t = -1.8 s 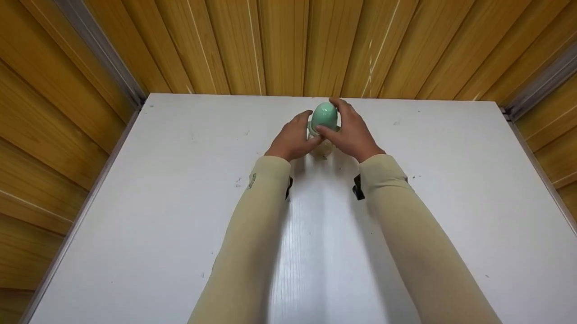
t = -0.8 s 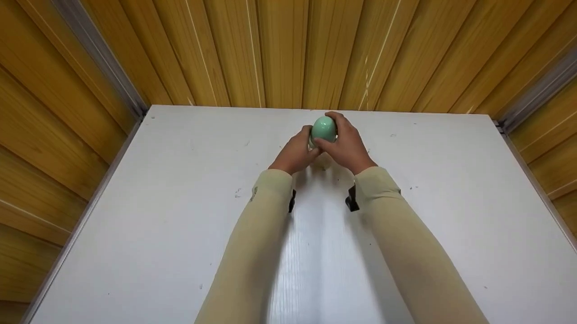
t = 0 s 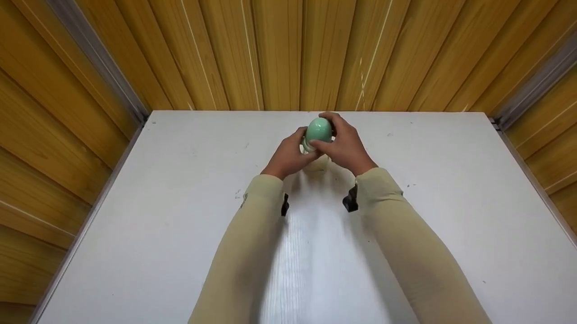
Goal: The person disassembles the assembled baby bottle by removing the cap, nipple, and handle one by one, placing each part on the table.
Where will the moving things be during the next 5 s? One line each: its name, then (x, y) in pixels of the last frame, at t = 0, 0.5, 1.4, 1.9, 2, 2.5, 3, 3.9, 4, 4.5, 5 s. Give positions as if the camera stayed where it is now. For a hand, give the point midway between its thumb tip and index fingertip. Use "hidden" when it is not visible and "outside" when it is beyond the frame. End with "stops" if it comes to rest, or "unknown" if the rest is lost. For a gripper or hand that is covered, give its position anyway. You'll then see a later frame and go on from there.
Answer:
mint green bottle cap: (319, 131) (318, 135) (319, 140) (321, 144) (322, 146) stops
clear baby bottle with green handles: (316, 157) (314, 161) (315, 167) (317, 171) (318, 173) (317, 175) stops
left hand: (325, 142) (326, 147) (330, 152) (332, 155) (332, 157) (332, 159) (333, 160) (334, 161) stops
right hand: (320, 131) (318, 136) (321, 140) (318, 143) (318, 145) stops

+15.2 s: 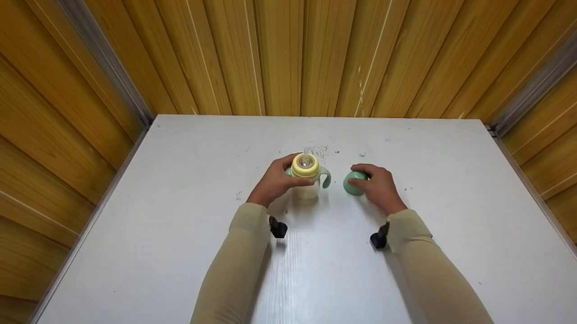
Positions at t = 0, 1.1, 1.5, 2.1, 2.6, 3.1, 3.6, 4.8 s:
right hand: (355, 177) (355, 178) (355, 177) (355, 174) (356, 167) (354, 165) (349, 163) (337, 167)

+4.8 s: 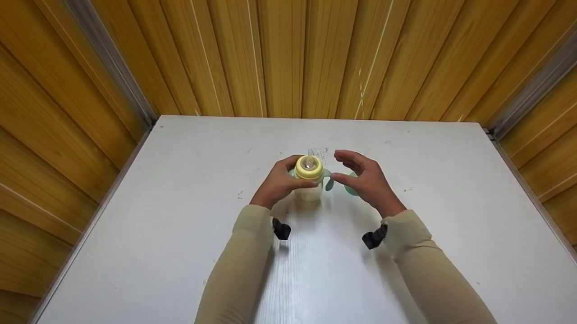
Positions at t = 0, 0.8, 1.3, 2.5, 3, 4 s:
right hand: (338, 167) (330, 169) (325, 170) (319, 171) stops

